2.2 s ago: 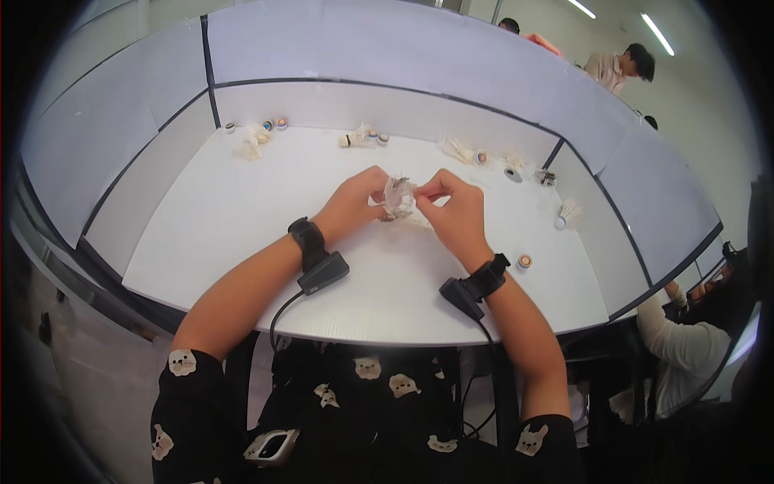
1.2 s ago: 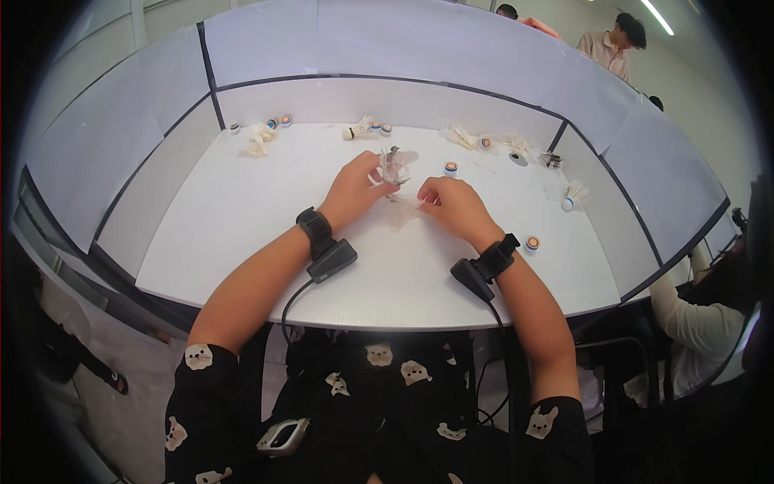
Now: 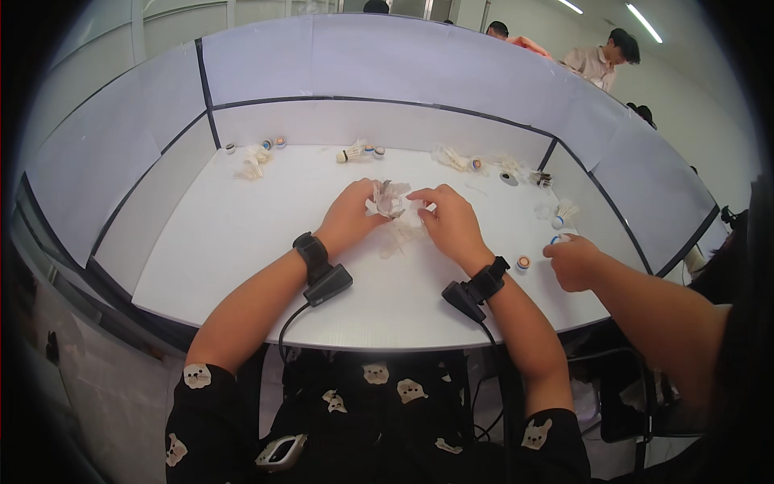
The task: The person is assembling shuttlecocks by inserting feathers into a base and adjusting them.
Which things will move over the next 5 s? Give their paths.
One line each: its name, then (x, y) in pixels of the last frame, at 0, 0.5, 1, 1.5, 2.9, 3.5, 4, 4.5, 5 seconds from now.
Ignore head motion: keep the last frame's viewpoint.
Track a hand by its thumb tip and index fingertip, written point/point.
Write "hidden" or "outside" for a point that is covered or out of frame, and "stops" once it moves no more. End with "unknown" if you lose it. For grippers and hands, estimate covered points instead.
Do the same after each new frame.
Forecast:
partly assembled shuttlecock: (387, 198) (389, 201) (385, 206) (390, 206) stops
white feather: (411, 212) (413, 212) (416, 207) (418, 191) (408, 192) (409, 196) (412, 196) (411, 201) (411, 193)
right hand: (423, 209)/(413, 195) (422, 212)/(415, 197) (419, 211)/(409, 179) (429, 180)/(429, 175) (420, 189)/(419, 185) (417, 193)/(422, 188) (414, 199)/(419, 193) (410, 202)/(415, 198) (411, 193)/(419, 190)

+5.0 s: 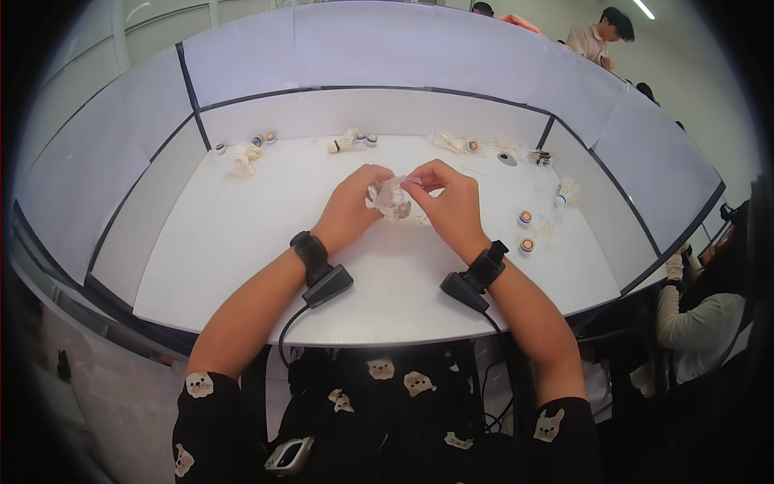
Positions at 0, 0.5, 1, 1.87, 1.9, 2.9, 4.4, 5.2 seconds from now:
partly assembled shuttlecock: (389, 198) (388, 199) (390, 198) (386, 201) (386, 197) (386, 197) (378, 181) (377, 179)
left hand: (389, 205)/(389, 175) (385, 206)/(390, 176) (383, 206)/(389, 176) (383, 207)/(388, 178) (383, 205)/(389, 175) (389, 208)/(388, 179) (378, 198)/(369, 175) (378, 198)/(366, 178)
right hand: (405, 182)/(414, 177) (403, 186)/(408, 180) (406, 183)/(409, 179) (404, 190)/(407, 187) (404, 188)/(407, 186) (404, 190)/(407, 187) (410, 220)/(419, 213) (409, 207)/(422, 202)

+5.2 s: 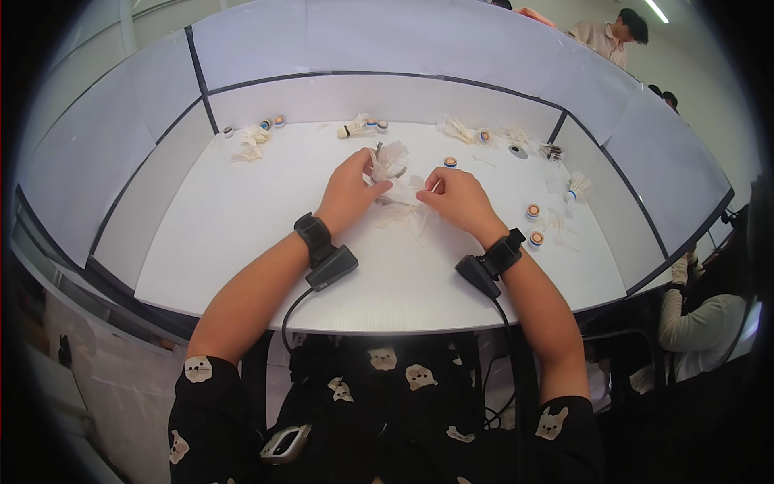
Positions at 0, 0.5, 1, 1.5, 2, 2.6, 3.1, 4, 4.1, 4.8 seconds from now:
partly assembled shuttlecock: (387, 163) (388, 168) (392, 181) (394, 179) (395, 180) (399, 185) (403, 183) (398, 185) (399, 181) (406, 173)
white feather: (409, 189) (420, 184) (421, 166) (417, 167) (416, 166) (411, 169) (413, 167) (410, 173) (412, 172) hidden
left hand: (388, 183)/(376, 162) (388, 185)/(380, 164) (387, 197)/(388, 168) (389, 199)/(386, 170) (390, 196)/(392, 168) (395, 193)/(399, 161) (395, 193)/(400, 160) (396, 196)/(397, 164) (401, 196)/(398, 165) (409, 195)/(394, 168)
right hand: (420, 193)/(432, 189) (420, 180)/(430, 170) (427, 154)/(439, 148) (426, 160)/(436, 149) (423, 162)/(434, 153) (417, 167)/(427, 160) (418, 167)/(429, 159) (415, 175)/(424, 168) (415, 175)/(424, 168) (430, 170)/(428, 159)

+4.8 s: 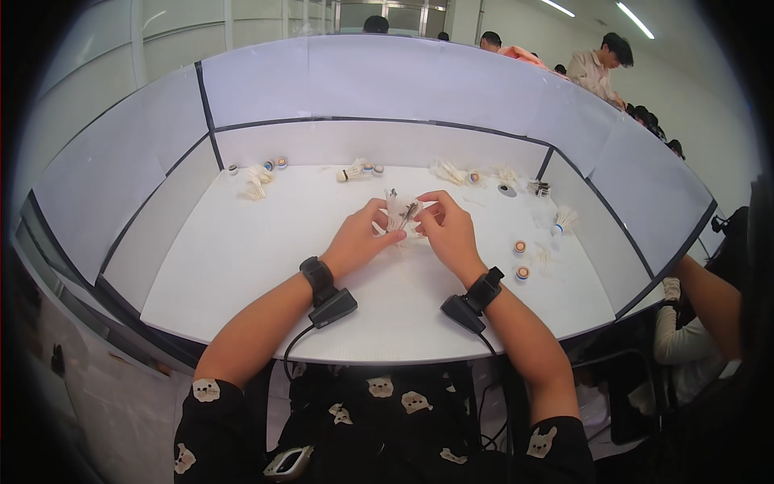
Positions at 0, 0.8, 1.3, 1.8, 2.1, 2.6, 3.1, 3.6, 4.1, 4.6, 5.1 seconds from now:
partly assembled shuttlecock: (400, 213) (397, 209) (400, 215) (396, 220) (378, 204) (377, 203) (384, 207) (393, 218) stops
white feather: hidden hidden hidden hidden (409, 234) (411, 234) (419, 212) (415, 209) (422, 205) (427, 205) (432, 202)
left hand: (402, 234)/(389, 208) (393, 223)/(388, 199) (387, 229)/(388, 205) (384, 230)/(383, 210) (377, 228)/(362, 209) (380, 226)/(363, 207) (380, 226)/(370, 206) (385, 237)/(380, 213) (392, 240)/(391, 218) stops
right hand: (422, 210)/(421, 199) (420, 212)/(418, 201) (422, 209)/(423, 204) (423, 206)/(421, 205) (423, 228)/(428, 217) (422, 234)/(427, 231) (420, 222)/(426, 222) (416, 216)/(421, 211) (424, 209)/(428, 204) (428, 206)/(430, 192) (430, 195)/(431, 189)

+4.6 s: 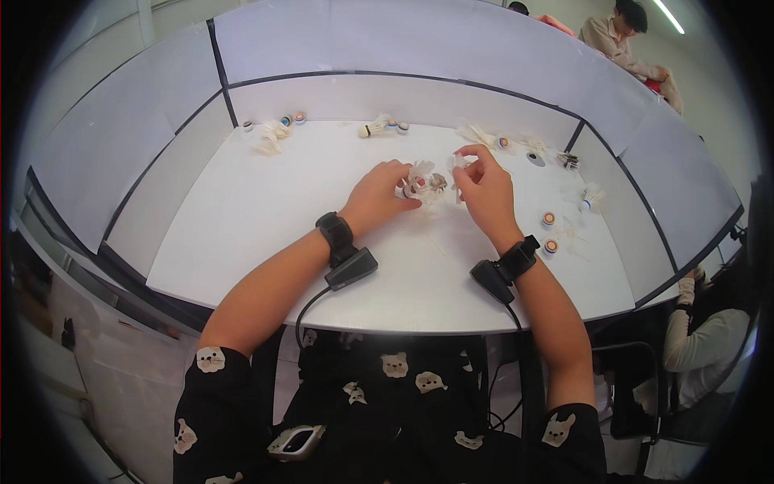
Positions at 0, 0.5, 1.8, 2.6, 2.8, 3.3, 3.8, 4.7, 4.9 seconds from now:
white feather: (456, 168) (462, 165) (444, 168) (442, 175) (445, 172) (446, 169) (443, 172) stops
left hand: (417, 202)/(415, 183) (416, 204)/(420, 179) (419, 203)/(423, 180) (417, 199)/(420, 181) (419, 201)/(423, 181) (419, 201)/(424, 179) (419, 201)/(425, 177) stops
right hand: (457, 169)/(459, 154) (461, 157)/(461, 151) (452, 160)/(455, 157) (447, 168)/(454, 170) (449, 167)/(456, 169) (451, 163)/(459, 166) (448, 167)/(455, 169) (446, 170)/(451, 172) (445, 171)/(449, 174)

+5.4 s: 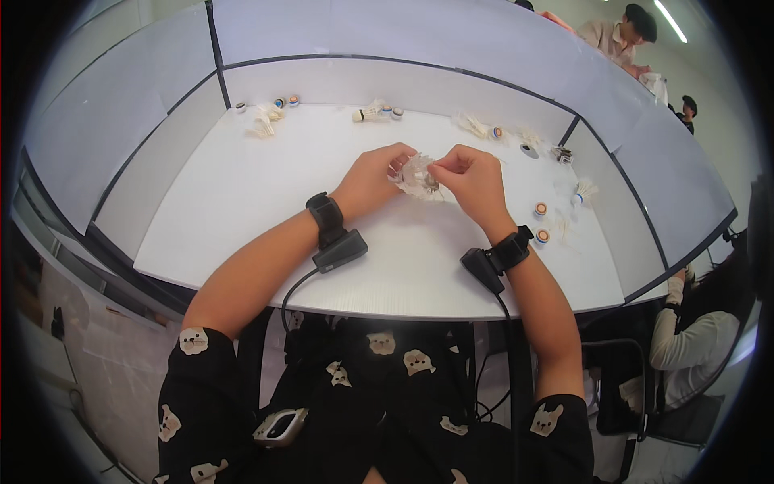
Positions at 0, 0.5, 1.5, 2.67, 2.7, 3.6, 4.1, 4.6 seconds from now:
partly assembled shuttlecock: (415, 174) (420, 171) (400, 162) (404, 166) (404, 165) (410, 168) stops
white feather: hidden hidden (428, 203) (441, 165) stops
left hand: (409, 187)/(416, 158) (411, 184)/(417, 156) (402, 184)/(395, 160) (394, 176)/(392, 158) (393, 176)/(392, 158) (401, 180)/(399, 161) stops
right hand: (434, 165)/(440, 168) (435, 163)/(439, 165) (428, 204)/(431, 199) (440, 162)/(448, 167) stops

